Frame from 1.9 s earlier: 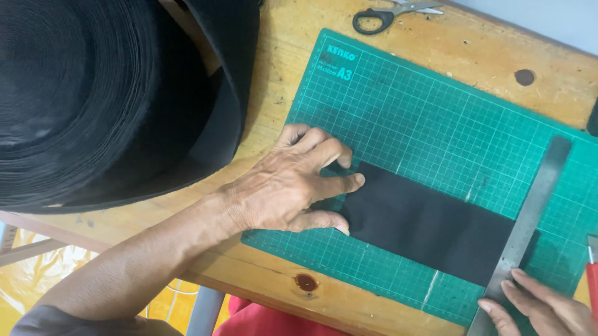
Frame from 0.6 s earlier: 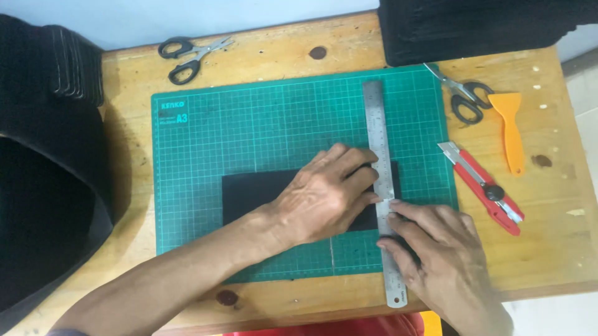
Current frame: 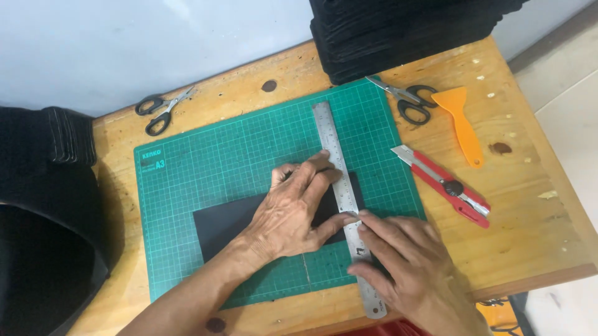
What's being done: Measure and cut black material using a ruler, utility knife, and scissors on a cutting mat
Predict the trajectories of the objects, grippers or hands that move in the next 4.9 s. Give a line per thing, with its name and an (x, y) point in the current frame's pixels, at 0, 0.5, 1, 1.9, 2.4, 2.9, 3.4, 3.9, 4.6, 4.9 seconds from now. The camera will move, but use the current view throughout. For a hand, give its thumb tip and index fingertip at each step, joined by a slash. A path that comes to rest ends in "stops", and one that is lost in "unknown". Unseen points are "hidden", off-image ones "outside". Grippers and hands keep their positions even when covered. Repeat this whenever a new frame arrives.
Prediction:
right hand: (347, 266)/(357, 233) (356, 326)/(370, 272) (357, 321)/(368, 273) (357, 320)/(368, 272) (357, 322)/(371, 275) (359, 321)/(381, 288) (363, 318)/(380, 287) (366, 317)/(378, 286) (365, 317)/(374, 291) (366, 315)/(375, 292)

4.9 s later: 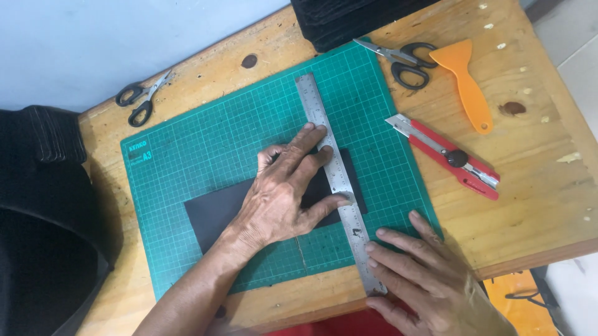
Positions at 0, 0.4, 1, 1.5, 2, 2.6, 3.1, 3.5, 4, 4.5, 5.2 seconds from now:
left hand: (347, 203)/(331, 152) (346, 202)/(332, 150) (346, 202)/(332, 150) (344, 202)/(332, 151) (345, 200)/(332, 150) (349, 207)/(333, 151) (349, 208)/(331, 151) (349, 208)/(330, 150) (349, 209)/(332, 153) (349, 209)/(334, 163) (352, 221)/(334, 164)
right hand: (363, 298)/(373, 274) (364, 299)/(371, 273) (364, 300)/(372, 272) (364, 299)/(372, 271) (364, 299)/(371, 271) (362, 301)/(379, 278) (362, 299)/(379, 280) (361, 300)/(378, 282) (361, 299)/(376, 279) (365, 302)/(379, 285) (366, 303)/(381, 289)

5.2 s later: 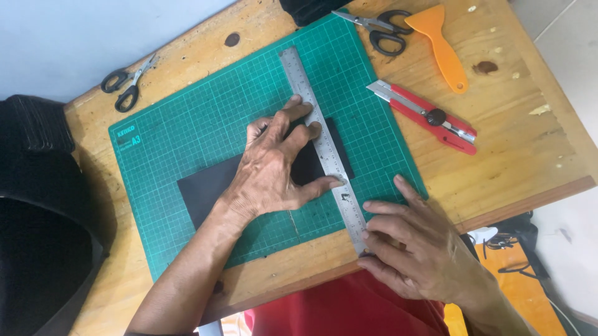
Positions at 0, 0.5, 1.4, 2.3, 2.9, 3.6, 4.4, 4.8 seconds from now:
red utility knife: (424, 116) (424, 116) (424, 116) (432, 134) (505, 159) (538, 148) (440, 188) (387, 204)
left hand: (338, 186)/(318, 132) (339, 186)/(318, 132) (337, 186)/(318, 132) (338, 186)/(320, 150) (340, 184)/(321, 147) (342, 183)/(324, 146) stops
right hand: (355, 260)/(369, 245) (354, 261)/(370, 246) (352, 264)/(367, 246) (427, 146)/(420, 129) (541, 130)/(500, 119) (565, 204)/(501, 118) (412, 205)/(424, 173) (358, 215)/(371, 195)

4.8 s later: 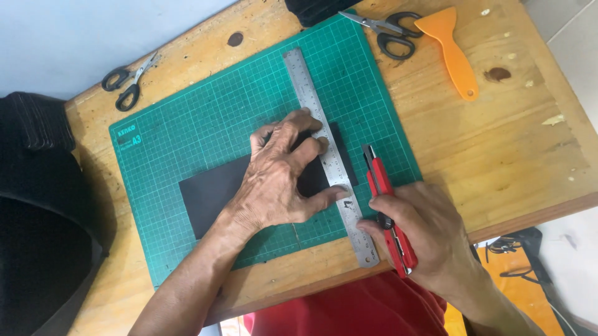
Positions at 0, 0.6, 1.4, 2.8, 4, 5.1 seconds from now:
red utility knife: (390, 213) (388, 210) (370, 170) (353, 178) (351, 181) (357, 200)
left hand: (344, 197)/(326, 147) (344, 195)/(325, 150) (343, 196)/(325, 150) (340, 193)/(328, 144) (336, 178)/(325, 151) (335, 180)/(325, 158)
right hand: (359, 222)/(374, 203) (360, 219)/(372, 202) (350, 167)/(346, 139) (342, 180)/(327, 147) (343, 184)/(331, 148) (350, 203)/(337, 169)

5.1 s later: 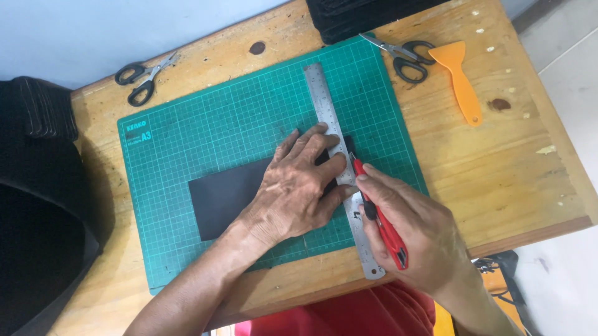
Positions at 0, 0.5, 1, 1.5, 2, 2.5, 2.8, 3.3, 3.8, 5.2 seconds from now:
red utility knife: (378, 211) (390, 248) (414, 237) (379, 187) (370, 205) (380, 192) (373, 190) (390, 257) (396, 266) (371, 186)
right hand: (368, 214)/(360, 180) (377, 246)/(369, 213) (387, 233)/(388, 196) (361, 186)/(359, 154) (362, 209)/(353, 175) (363, 191)/(363, 160) (357, 193)/(353, 161) (383, 257)/(368, 220) (388, 268)/(373, 227) (353, 185)/(353, 153)

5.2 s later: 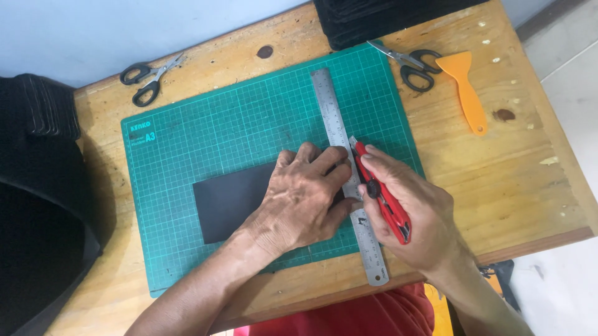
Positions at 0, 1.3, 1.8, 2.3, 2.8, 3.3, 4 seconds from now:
black rectangular material piece: (256, 194) (256, 194) (274, 202) (253, 209) (217, 223) (186, 241) (205, 244)
steel ruler: (348, 175) (347, 176) (334, 159) (334, 164) (366, 132) stops
red utility knife: (380, 190) (456, 165) stops
left hand: (359, 205)/(349, 171) (354, 211)/(337, 148) (333, 192)/(320, 139) (309, 167)/(314, 148) (274, 180)/(275, 188) (268, 218)/(287, 215) (275, 221)/(295, 217)
right hand: (362, 189)/(363, 158) (424, 183)/(411, 174) (355, 157)/(350, 138) (327, 181)/(327, 152) (298, 185)/(297, 157) (270, 209)/(286, 219) (284, 208)/(296, 223)

